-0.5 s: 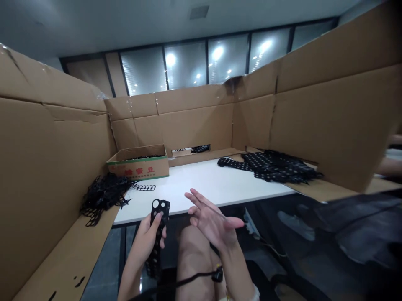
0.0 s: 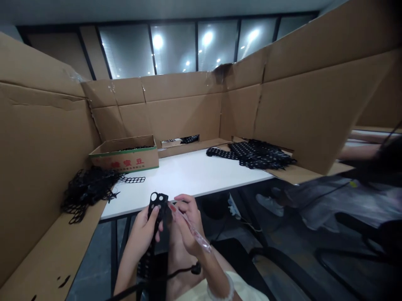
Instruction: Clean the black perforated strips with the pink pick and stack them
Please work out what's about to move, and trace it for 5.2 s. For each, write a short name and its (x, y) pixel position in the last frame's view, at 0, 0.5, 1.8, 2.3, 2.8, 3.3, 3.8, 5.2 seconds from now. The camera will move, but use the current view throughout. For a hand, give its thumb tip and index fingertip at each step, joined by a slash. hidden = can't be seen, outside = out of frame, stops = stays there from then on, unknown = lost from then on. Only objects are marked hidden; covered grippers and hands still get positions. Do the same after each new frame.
black perforated strip: (155, 224) (157, 209) (156, 207) (152, 210) (158, 203) (157, 204) (156, 204) (146, 220)
pink pick: (192, 228) (179, 237) (174, 241) (185, 238) (179, 232) (179, 228) (175, 228) (171, 229)
left hand: (161, 206)/(162, 217) (159, 207)/(161, 217) (151, 218)/(154, 220) (146, 210)/(146, 219) (161, 214)/(163, 218) (152, 212)/(154, 217) (156, 216)/(158, 221) (150, 214)/(152, 220)
right hand: (176, 211)/(173, 202) (165, 215)/(162, 221) (161, 215)/(157, 223) (171, 211)/(168, 219) (166, 209)/(164, 215) (167, 206)/(164, 212) (163, 207)/(161, 212) (156, 212)/(152, 213)

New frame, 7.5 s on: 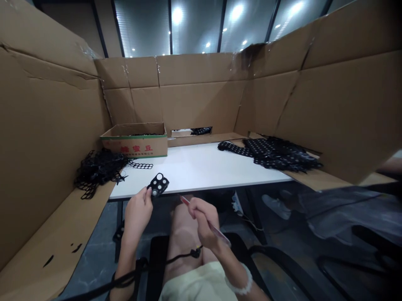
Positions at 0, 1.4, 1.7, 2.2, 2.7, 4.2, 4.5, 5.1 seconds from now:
black perforated strip: (156, 187) (158, 187) (161, 187) (157, 187) (157, 198) (162, 194) (162, 193) (159, 193)
pink pick: (207, 222) (206, 205) (187, 204) (173, 208) (190, 188) (175, 204) (170, 205) (174, 193)
right hand: (191, 205)/(192, 218) (188, 195)/(189, 204) (173, 195)/(173, 203) (160, 195)/(161, 200) (179, 183)/(181, 190) (167, 196)/(165, 201) (164, 197)/(163, 202) (165, 185)/(164, 190)

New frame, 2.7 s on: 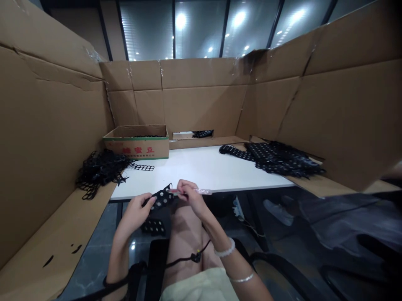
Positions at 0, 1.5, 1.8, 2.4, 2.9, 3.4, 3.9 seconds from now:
black perforated strip: (158, 201) (162, 197) (163, 196) (160, 195) stops
pink pick: (192, 191) (176, 207) (170, 208) (175, 196) (179, 196) stops
left hand: (156, 197)/(153, 207) (158, 197)/(158, 198) (158, 196)/(160, 198) (156, 192)/(158, 195) stops
right hand: (180, 187)/(182, 194) (168, 199)/(166, 204) (165, 200)/(163, 205) (166, 188)/(165, 193) (170, 191)/(170, 197) stops

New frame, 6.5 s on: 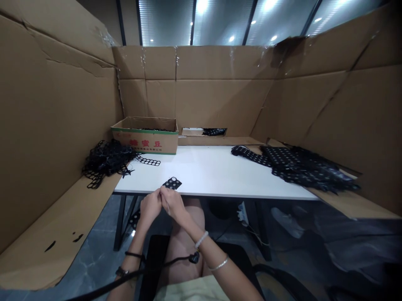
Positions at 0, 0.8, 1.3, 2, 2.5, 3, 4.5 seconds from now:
pink pick: hidden (182, 194) (172, 216) (183, 189) (176, 194) hidden (167, 202)
right hand: (161, 193)/(161, 197) (175, 189)/(174, 195) (164, 197)/(163, 202) (174, 184)/(173, 189) (167, 189)/(165, 195) (160, 190)/(161, 195) (162, 190)/(161, 194)

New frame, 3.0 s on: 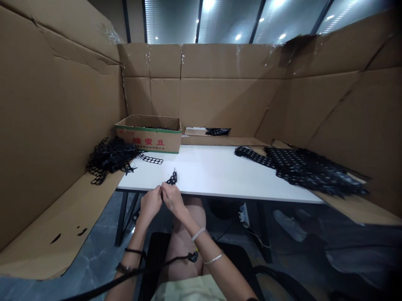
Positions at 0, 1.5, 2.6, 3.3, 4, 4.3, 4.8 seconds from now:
black perforated strip: (170, 181) (163, 185) (163, 183) (162, 182) (165, 180) (160, 192) (161, 189)
pink pick: hidden (169, 201) hidden (181, 189) (171, 201) (180, 189) (178, 191)
right hand: (163, 189)/(163, 194) (165, 189)/(164, 193) (162, 192)/(163, 199) (172, 185)/(172, 190) (165, 190)/(166, 194) (174, 182)/(173, 187) (169, 186)/(170, 191)

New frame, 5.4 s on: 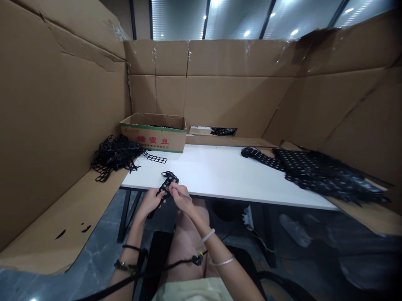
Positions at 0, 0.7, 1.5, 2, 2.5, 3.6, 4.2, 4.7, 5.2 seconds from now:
black perforated strip: (165, 186) (165, 182) (169, 179) (166, 182) (167, 179) (167, 174) (167, 180) stops
pink pick: (182, 194) (185, 190) (176, 199) (171, 204) hidden hidden (187, 176) (185, 177) (184, 182)
left hand: (164, 190)/(166, 195) (160, 189)/(160, 193) (163, 190)/(164, 190) (165, 187)/(166, 192) (164, 186)/(162, 194) (165, 184)/(165, 188) stops
right hand: (172, 189)/(172, 194) (178, 183)/(178, 189) (167, 190)/(166, 195) (167, 188)/(166, 192) (166, 184)/(166, 187) (166, 180)/(165, 182) (175, 170)/(177, 173) (180, 175)/(180, 179) (177, 180)/(177, 184)

